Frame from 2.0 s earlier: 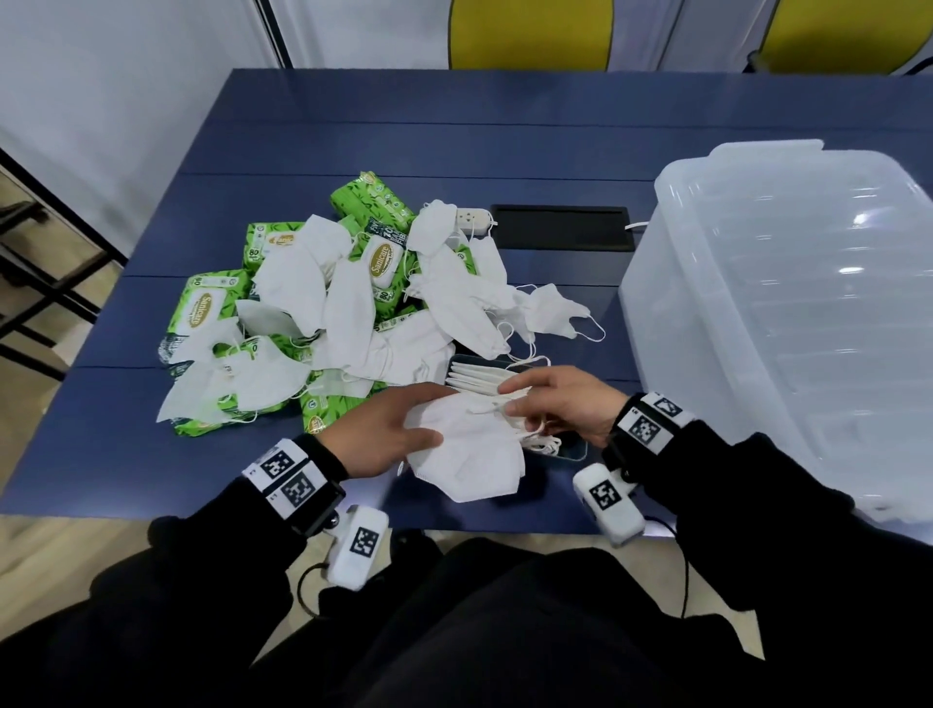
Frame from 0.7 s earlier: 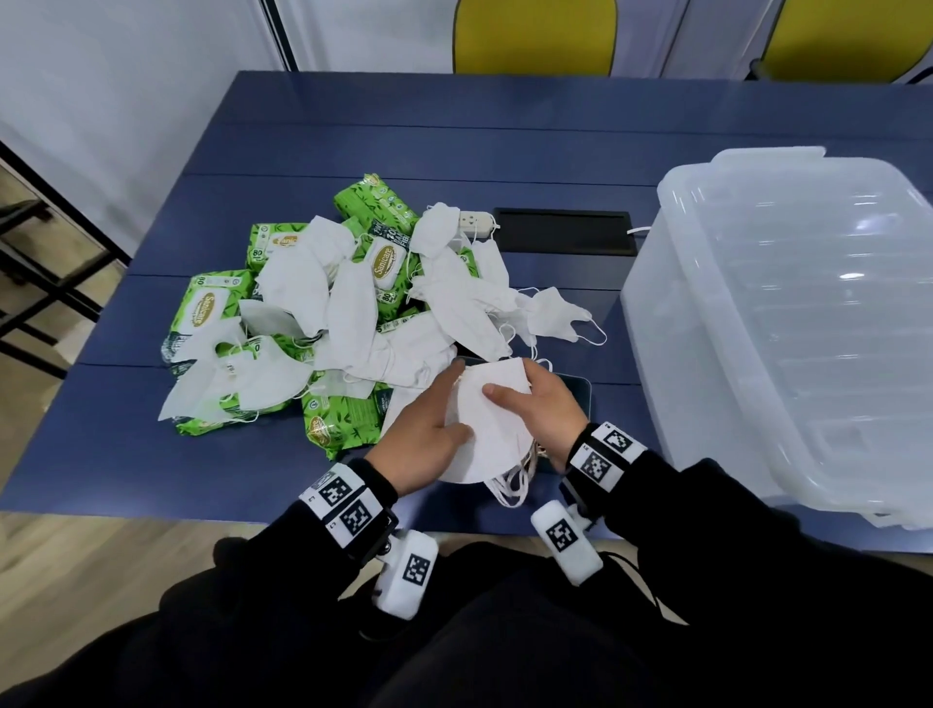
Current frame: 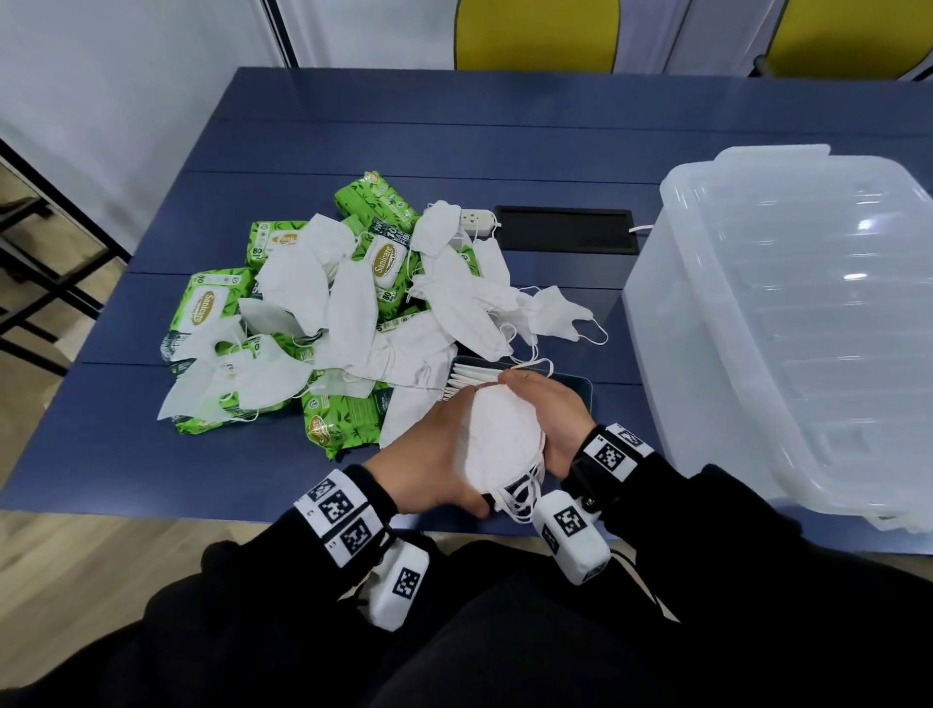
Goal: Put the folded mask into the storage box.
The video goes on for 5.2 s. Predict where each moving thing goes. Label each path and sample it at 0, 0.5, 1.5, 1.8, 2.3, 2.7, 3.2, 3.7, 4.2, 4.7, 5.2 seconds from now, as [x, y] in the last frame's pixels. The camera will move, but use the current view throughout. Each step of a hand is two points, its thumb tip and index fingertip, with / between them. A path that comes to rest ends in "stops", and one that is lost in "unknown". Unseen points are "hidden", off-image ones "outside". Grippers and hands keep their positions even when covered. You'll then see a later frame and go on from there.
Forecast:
bunch of folded white masks: [500, 436] [498, 437] [466, 396] [398, 336] [416, 321] [504, 414] [500, 429] hidden hidden hidden hidden
row of stacked white masks: [469, 380] [469, 380] [469, 380] [469, 380] [491, 400] [505, 382] [499, 395] [490, 395] [481, 391] [477, 385] [467, 396]
small dark storage box: [566, 400] [566, 400] [566, 400] [566, 400] [566, 400] [566, 400] [566, 400] [566, 400] [514, 406] [510, 401] [475, 423]
left hand: [498, 515]/[501, 392] [480, 499]/[484, 380] [416, 383]/[423, 373] [352, 343]/[352, 337] [375, 343]/[379, 328] [484, 400]/[502, 394] [467, 420]/[484, 413] [476, 438]/[462, 365] [486, 452]/[453, 354] [478, 445]/[475, 363] [326, 302]/[332, 295]
right hand: [499, 381]/[494, 381] [487, 399]/[478, 385] [472, 379]/[475, 364] [490, 467]/[492, 357] [492, 409]/[500, 363] [490, 402]/[498, 368] [489, 402]/[503, 362] [483, 460]/[508, 356] [475, 451]/[501, 353] [469, 437]/[497, 345] [417, 315]/[446, 290]

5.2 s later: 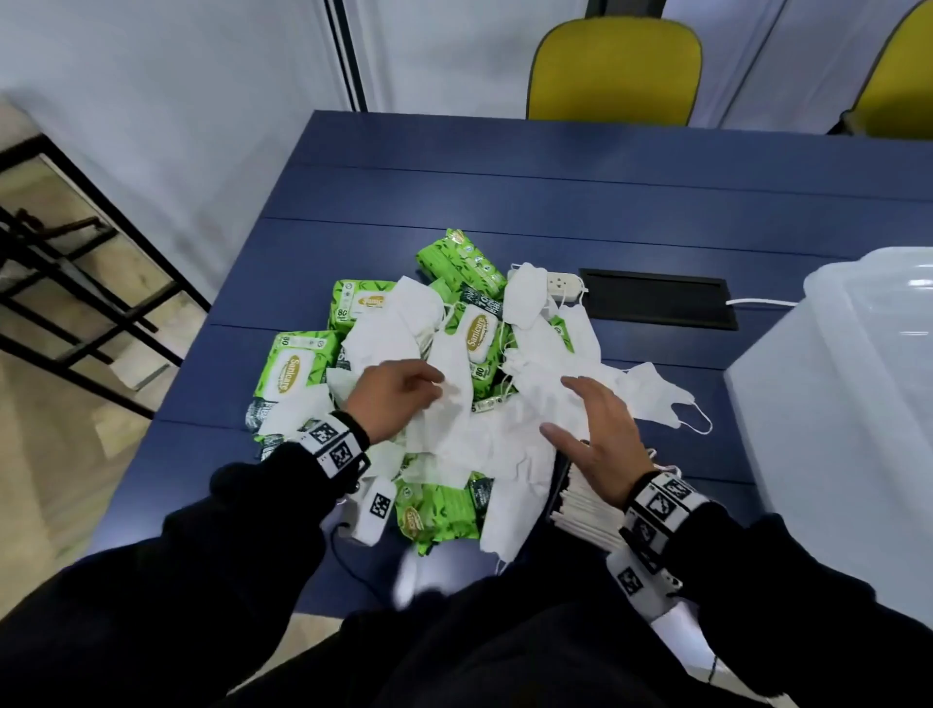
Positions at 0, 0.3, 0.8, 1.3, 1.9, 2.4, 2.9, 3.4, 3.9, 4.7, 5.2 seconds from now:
white folded mask: [379, 339] [379, 346] [392, 350] [337, 333] [363, 378] [314, 361] [413, 377] [390, 379] [388, 353] [459, 368] [438, 388]
white folded mask: [415, 305] [415, 305] [413, 302] [406, 300] [485, 361] [494, 411] [462, 402] [464, 394] [469, 389] [468, 383] [442, 397]
white folded mask: hidden [402, 377] [402, 377] [356, 348] [362, 367] [366, 419] stops
left hand: [436, 394]/[442, 385] [356, 339]/[359, 330] [377, 368]/[351, 335] [306, 332]/[301, 334] [325, 341]/[325, 336] [289, 377]/[270, 348] [383, 385]/[367, 364] [353, 378]/[317, 326] [349, 371]/[341, 355] [382, 404]/[389, 410] [396, 365]/[410, 355]
right hand: [545, 423]/[562, 384] [468, 342]/[468, 330] [416, 302]/[429, 279] [416, 301]/[415, 293] [493, 336]/[493, 342] [507, 381]/[508, 383] [468, 391]/[461, 384] [473, 386]/[469, 378] [475, 401]/[472, 371] [469, 378]/[474, 362] [460, 380]/[451, 376]

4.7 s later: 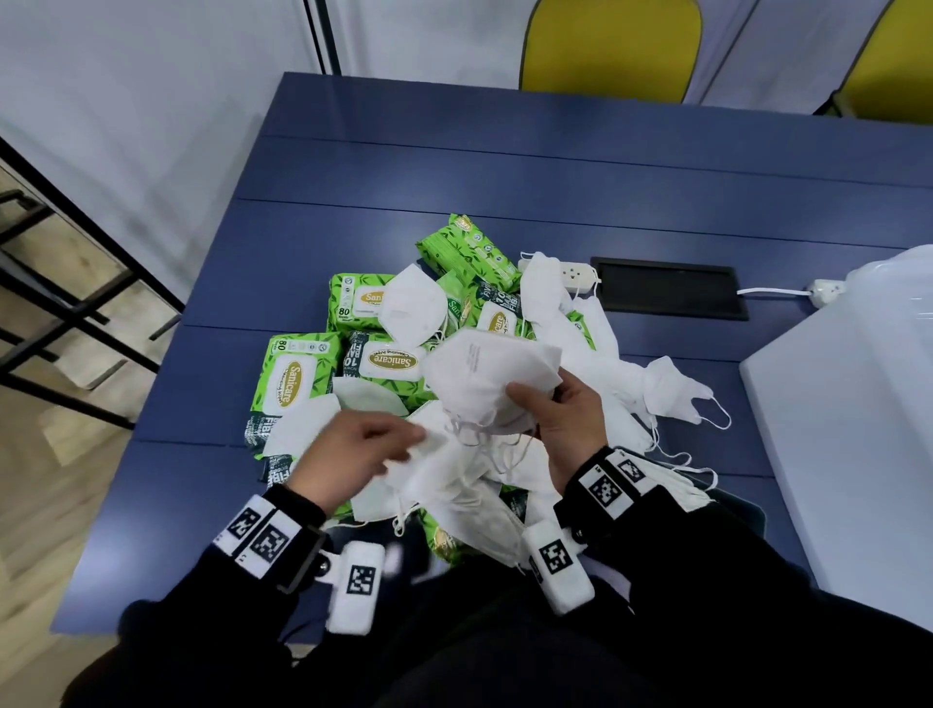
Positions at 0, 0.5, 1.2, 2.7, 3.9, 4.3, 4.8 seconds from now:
white folded mask: [488, 375] [466, 398] [465, 413] [463, 400] [430, 379] [504, 434] [488, 428]
white folded mask: [507, 397] [479, 413] [474, 422] [470, 410] [538, 433] [511, 439] [496, 434]
left hand: [418, 426]/[426, 432] [432, 382]/[444, 369] [437, 406]/[432, 397] [430, 393]/[440, 343] [399, 371]/[393, 370] [466, 413]/[467, 398] [458, 406]/[455, 398]
right hand: [510, 392]/[516, 375] [499, 394]/[487, 389] [498, 401]/[480, 395] [479, 369]/[473, 368] [559, 409]/[548, 406] [524, 413]/[512, 400] [524, 376]/[499, 394]

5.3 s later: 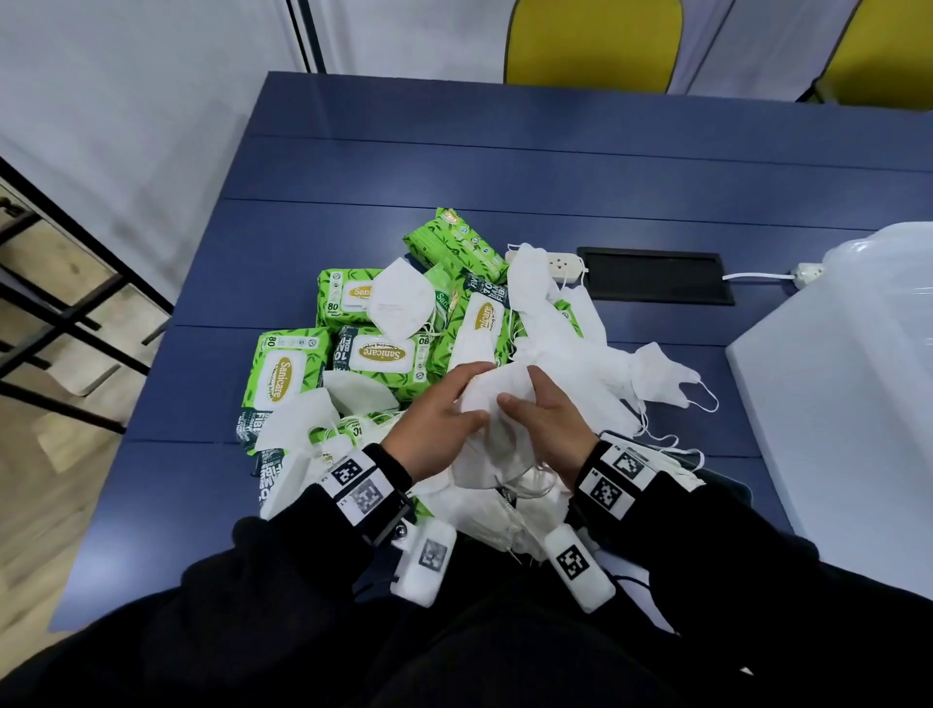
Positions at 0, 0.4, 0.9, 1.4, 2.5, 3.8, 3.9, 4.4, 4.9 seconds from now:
row of stacked white masks: [671, 470] [671, 470] [671, 470] [671, 470] [654, 476] [649, 485] [646, 489] [642, 483] [650, 482]
small dark storage box: [725, 486] [725, 486] [725, 486] [725, 486] [725, 486] [725, 486] [725, 486] [703, 512] [636, 476]
white folded mask: [494, 423] [564, 417] [641, 498] [661, 496] [693, 530] hidden hidden hidden hidden
white folded mask: [499, 429] [566, 425] [644, 502] [663, 504] [696, 534] hidden hidden hidden hidden
left hand: [480, 415]/[493, 368] [542, 420]/[549, 373] [624, 460]/[650, 443] [606, 465]/[622, 443] [653, 513]/[679, 500] [632, 522]/[627, 505] [629, 519]/[614, 461] [664, 545]/[640, 462] [654, 491]/[589, 436]
right hand: [502, 393]/[498, 372] [569, 424]/[564, 407] [670, 493]/[687, 496] [743, 459]/[759, 483] [653, 483]/[646, 452] [629, 544]/[662, 439] [631, 553]/[663, 442] [630, 538]/[663, 433] [651, 544]/[696, 426]

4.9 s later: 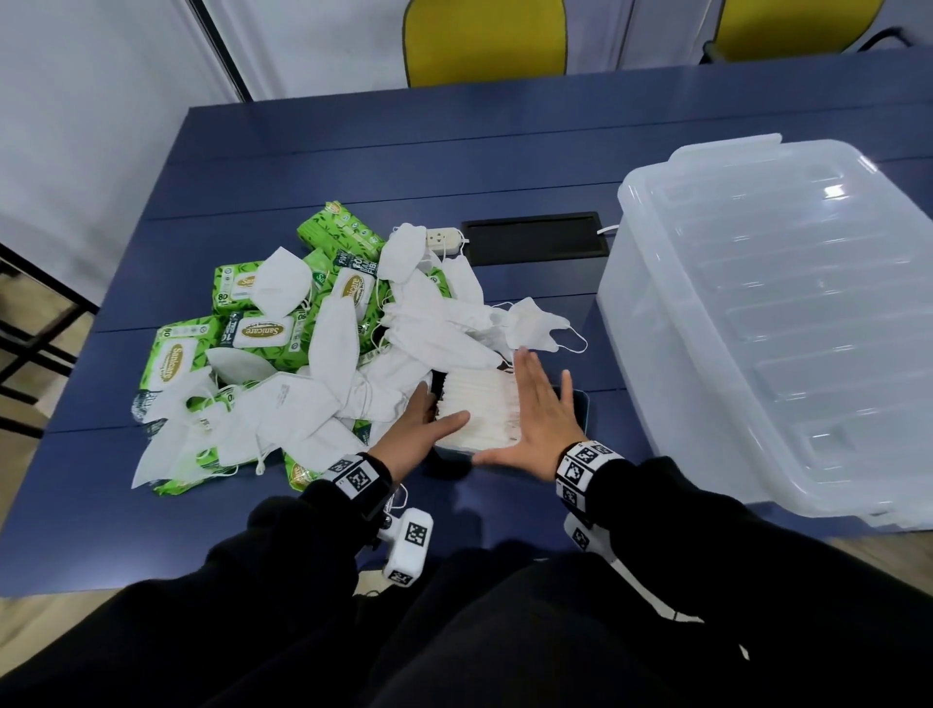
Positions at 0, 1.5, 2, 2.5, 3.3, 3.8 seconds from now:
row of stacked white masks: [480, 409] [500, 441] stops
white folded mask: [289, 409] [289, 409] [322, 404] [322, 332] [362, 297] [374, 319]
white folded mask: [281, 283] [281, 283] [281, 283] [281, 283] [294, 285] [250, 238]
left hand: [469, 412]/[435, 378] [370, 356]/[376, 351] [274, 401]/[263, 366] [264, 298]/[266, 296] [281, 304]/[265, 261] [237, 252]/[237, 256]
right hand: [472, 460]/[520, 354] [425, 386]/[465, 328] [328, 358]/[332, 350] [294, 322]/[299, 321] [345, 293]/[344, 291] [355, 283]/[350, 285]

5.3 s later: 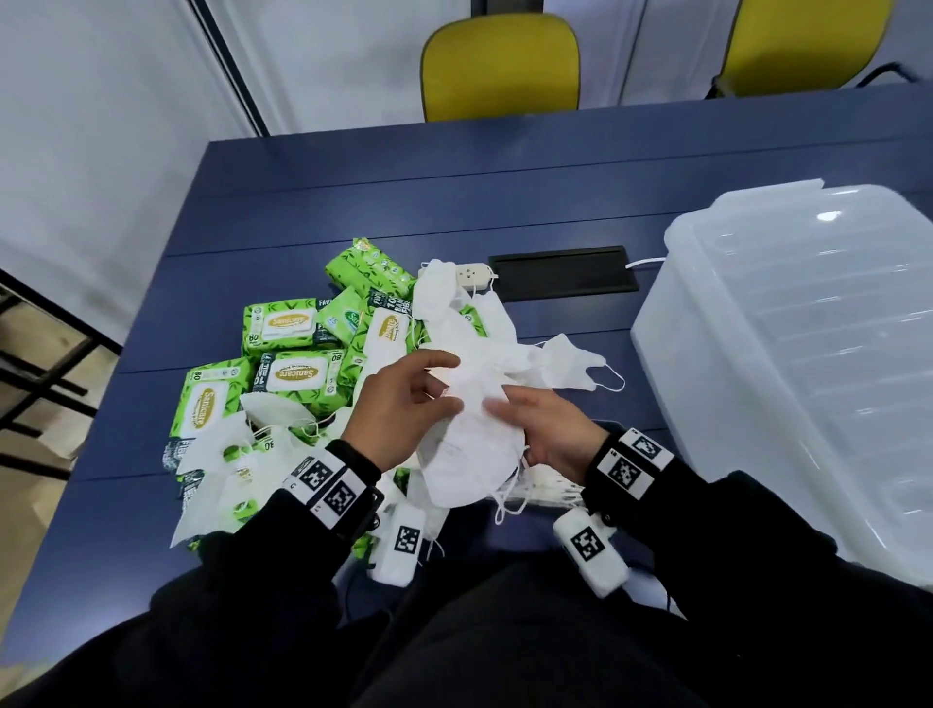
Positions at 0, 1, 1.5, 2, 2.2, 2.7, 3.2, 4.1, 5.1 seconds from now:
row of stacked white masks: [547, 485] [547, 485] [547, 485] [547, 485] [547, 485] [547, 485] [547, 485] [517, 440] [521, 447]
white folded mask: [472, 441] [529, 457] [536, 459] [519, 478] [507, 476] [492, 489] [490, 439] [538, 485] hidden
white folded mask: [469, 434] [520, 451] [527, 453] [512, 472] [501, 470] [488, 485] [485, 434] [532, 482] hidden
left hand: [459, 403]/[456, 370] [482, 443]/[483, 420] [478, 429]/[512, 379] [484, 423]/[501, 400] [473, 421]/[477, 415] [473, 438]/[465, 444] [452, 410]/[456, 399] [494, 476]/[497, 466] [494, 486]/[484, 489]
right hand: [484, 406]/[474, 408] [537, 452]/[532, 427] [543, 444]/[520, 403] [517, 441]/[509, 428] [507, 444]/[501, 432] [497, 462]/[486, 444] [529, 401]/[532, 400] [534, 471]/[527, 407] [529, 512]/[559, 402]

